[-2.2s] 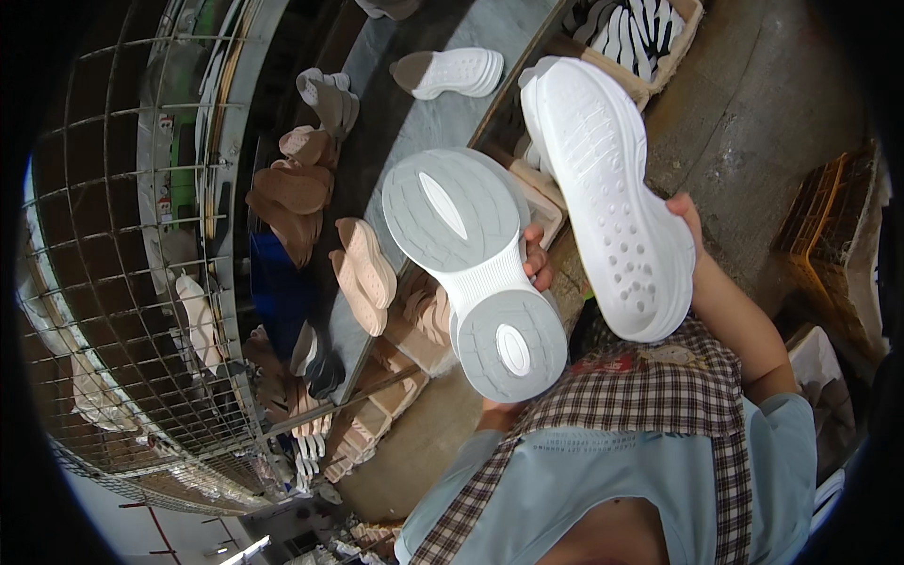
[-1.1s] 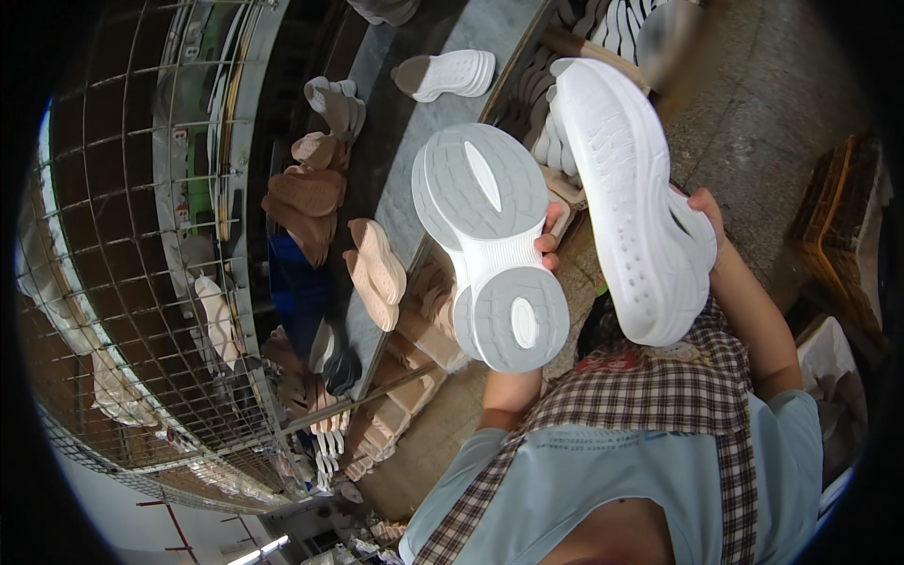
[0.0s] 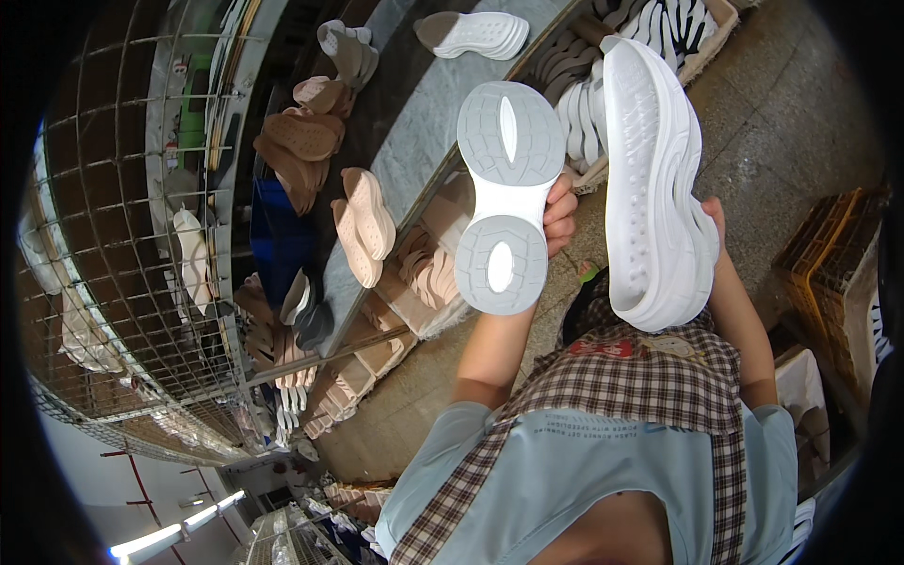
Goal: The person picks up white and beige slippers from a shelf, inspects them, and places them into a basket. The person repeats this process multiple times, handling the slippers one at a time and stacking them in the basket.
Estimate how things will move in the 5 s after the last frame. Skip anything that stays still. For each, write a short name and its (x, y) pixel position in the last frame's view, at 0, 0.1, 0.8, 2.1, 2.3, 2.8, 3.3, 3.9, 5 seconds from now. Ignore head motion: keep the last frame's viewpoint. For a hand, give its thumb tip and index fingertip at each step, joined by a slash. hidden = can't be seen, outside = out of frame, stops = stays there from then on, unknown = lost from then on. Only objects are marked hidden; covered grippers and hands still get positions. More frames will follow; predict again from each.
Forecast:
stack of white slipper soles: (655, 191) (652, 191) (655, 232) (456, 45) (484, 64) (492, 72) (566, 38) hidden hidden
stack of white slipper soles: (349, 52) (349, 52) (349, 52) (349, 52) (349, 52) (349, 52) (349, 52) (347, 51) (395, 104)
left hand: (513, 175)/(541, 185) (515, 169)/(544, 180) (634, 179)/(636, 168) (462, 29)/(431, 20) (496, 63)/(460, 43) (498, 92)/(480, 78) (620, 156)/(632, 112) (360, 40)/(365, 56) (425, 195)/(416, 161)
right hand: (706, 207)/(657, 186) (702, 210)/(655, 186) (691, 221)/(686, 203) (499, 63)/(510, 47) (514, 96)/(512, 94) (550, 168)/(550, 166) (660, 259)/(662, 258) (689, 304)/(689, 303) (621, 158)/(621, 135)

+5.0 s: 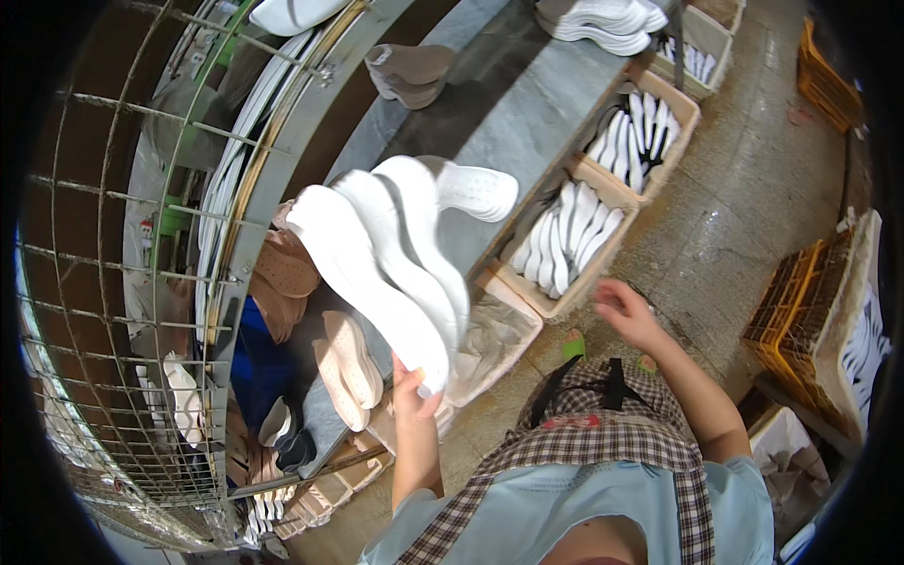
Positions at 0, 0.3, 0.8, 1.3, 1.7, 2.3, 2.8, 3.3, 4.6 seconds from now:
stack of white slipper soles: (384, 268) (622, 298) (674, 335) (655, 352) (668, 346) (687, 321) (678, 310) (675, 310) (668, 327)
left hand: (420, 369)/(407, 330) (565, 406)/(566, 332) (654, 307)/(646, 285) (646, 312)/(661, 324) (651, 321)/(650, 300) (644, 314)/(655, 293) (645, 304)/(655, 279) (618, 289)/(626, 261) (625, 291)/(640, 289)
right hand: (599, 310)/(597, 284) (679, 307)/(636, 247) (701, 328)/(675, 302) (696, 328)/(653, 332) (711, 320)/(672, 309) (718, 344)/(707, 299) (685, 362)/(697, 312) (685, 366)/(701, 304) (714, 381)/(694, 322)

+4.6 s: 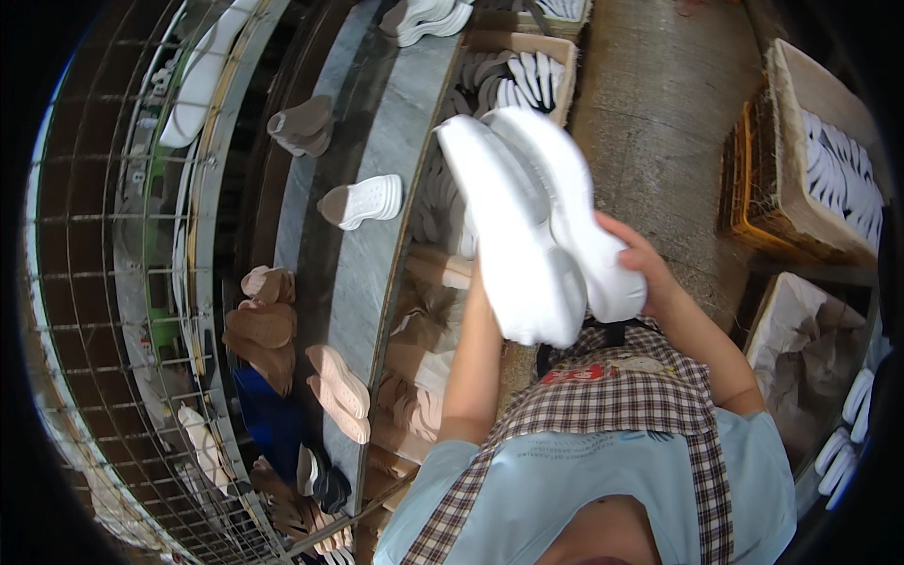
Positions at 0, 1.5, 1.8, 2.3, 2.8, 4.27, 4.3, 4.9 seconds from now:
stack of white slipper soles: (537, 226) (468, 249) (310, 195) (325, 181) (317, 177) (389, 111) stops
stack of white slipper soles: (301, 126) (301, 126) (301, 126) (301, 126) (301, 126) (283, 218) (286, 230) (435, 267)
left hand: (506, 219)/(525, 213) (428, 231)/(448, 211) (294, 200)/(314, 176) (319, 192)/(344, 192) (310, 180)/(317, 171) (282, 242)/(290, 232) (285, 259)/(291, 249) (432, 338)/(449, 326)
right hand: (620, 257)/(587, 217) (572, 222)/(530, 222) (581, 247)/(565, 250) (558, 253)/(549, 258) (531, 245)/(528, 249) (550, 262)/(549, 265) (549, 262)/(548, 264) (487, 254)/(477, 224)

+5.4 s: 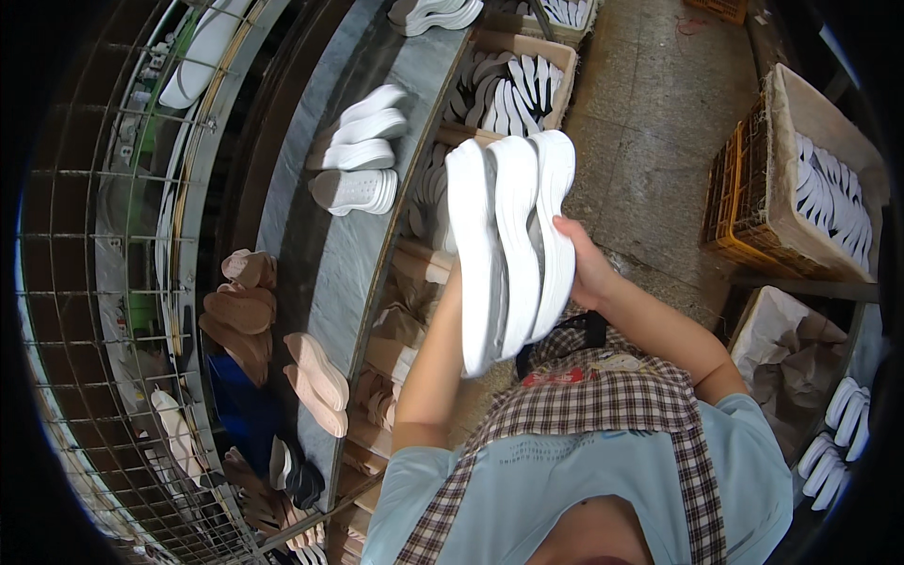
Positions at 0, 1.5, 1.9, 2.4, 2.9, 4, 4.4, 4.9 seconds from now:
stack of white slipper soles: (511, 247) (515, 228) (523, 214) (518, 234) (593, 194) (569, 210) (536, 241) (554, 240)
left hand: (487, 225)/(511, 217) (505, 214)/(529, 208) (493, 209)/(505, 189) (510, 234)/(530, 223) (433, 255)/(499, 201) (465, 223)/(507, 198) (541, 277)/(507, 211) (556, 275)/(490, 201)
right hand: (554, 217)/(528, 211) (561, 235)/(552, 213) (563, 262)/(556, 210) (569, 277)/(553, 223) (660, 222)/(598, 199) (632, 242)/(585, 203) (568, 318)/(593, 208) (575, 313)/(597, 200)

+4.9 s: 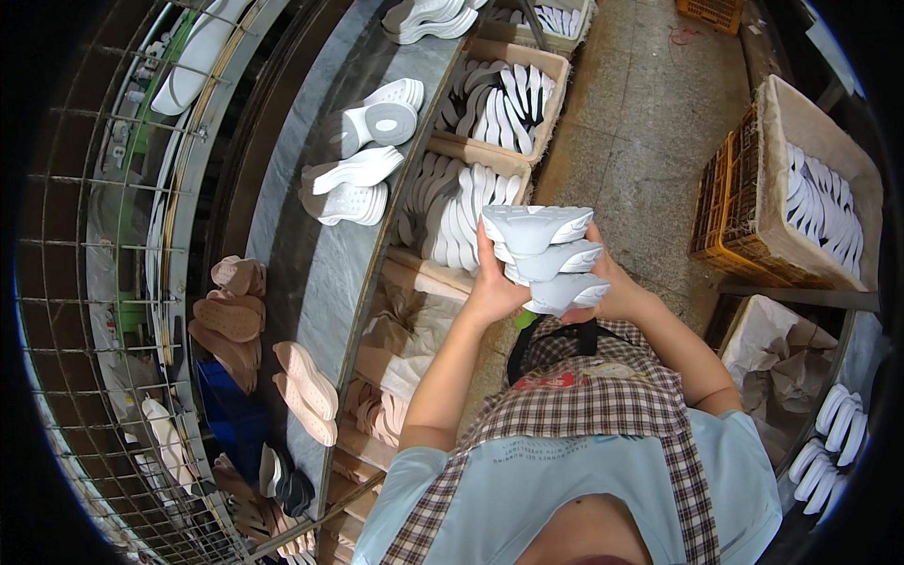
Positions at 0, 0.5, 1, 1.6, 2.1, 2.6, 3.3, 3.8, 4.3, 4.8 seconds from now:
stack of white slipper soles: (390, 97) (390, 97) (390, 97) (390, 97) (390, 97) (390, 97) (391, 109) (289, 129) hidden hidden
stack of white slipper soles: (544, 254) (595, 221) (616, 242) (579, 230) (580, 232) (582, 234) (592, 259) (516, 165) (388, 97) (372, 137)
stack of white slipper soles: (345, 199) (345, 199) (345, 199) (345, 199) (345, 199) (345, 199) (345, 199) (345, 199) (326, 195) (346, 196)
white sole with grey tread: (373, 126) (373, 126) (373, 126) (373, 126) (384, 134) (331, 191) (355, 191) (355, 191) hidden hidden
left hand: (545, 288)/(480, 214) (510, 235)/(480, 167) (363, 168)/(358, 153) (314, 212)/(324, 189) (367, 137)/(370, 109) (324, 220)/(319, 204) (384, 131)/(386, 118) (283, 167)/(279, 158) (308, 196)/(311, 183) (309, 225)/(326, 233)
right hand: (564, 326)/(587, 213) (659, 214)/(602, 186) (663, 238)/(627, 212) (626, 218)/(589, 204) unknown

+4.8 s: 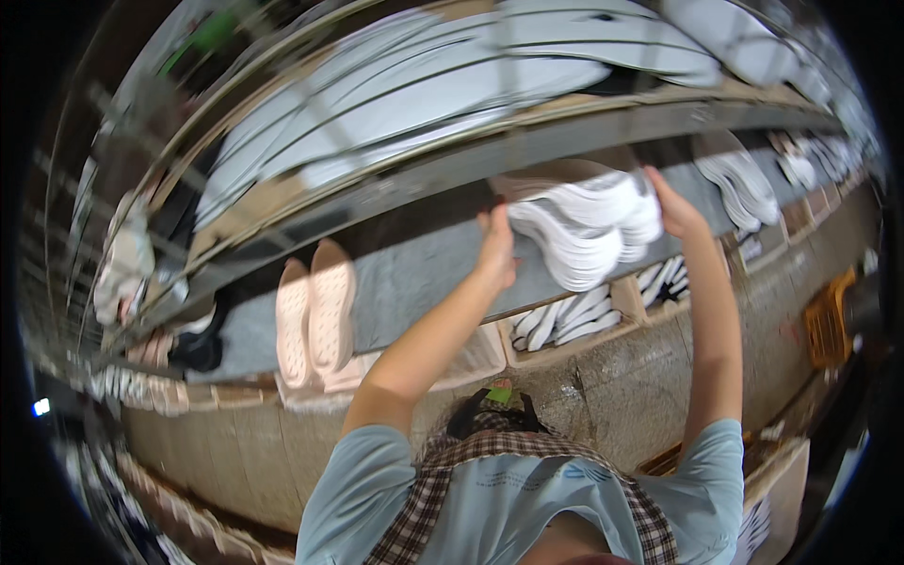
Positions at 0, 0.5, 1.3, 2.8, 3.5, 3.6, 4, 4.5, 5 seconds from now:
single white slipper sole: (798, 167) (798, 167) (798, 167) (803, 295) (794, 286) stops
left hand: (501, 201)/(488, 212) (498, 230)/(476, 210) (784, 303)/(794, 287) (854, 265)/(847, 255) (860, 279)/(861, 262) (860, 279)/(860, 262) (859, 280)/(860, 265) (859, 285)/(864, 271) (859, 286)/(863, 272)
right hand: (647, 170)/(625, 175) (671, 223)/(661, 214) (697, 446)/(695, 443) (849, 296)/(849, 279) (842, 287)/(847, 277) (842, 288)/(847, 274) (868, 281)/(865, 264) (867, 279)/(867, 273) (867, 276)/(867, 272)

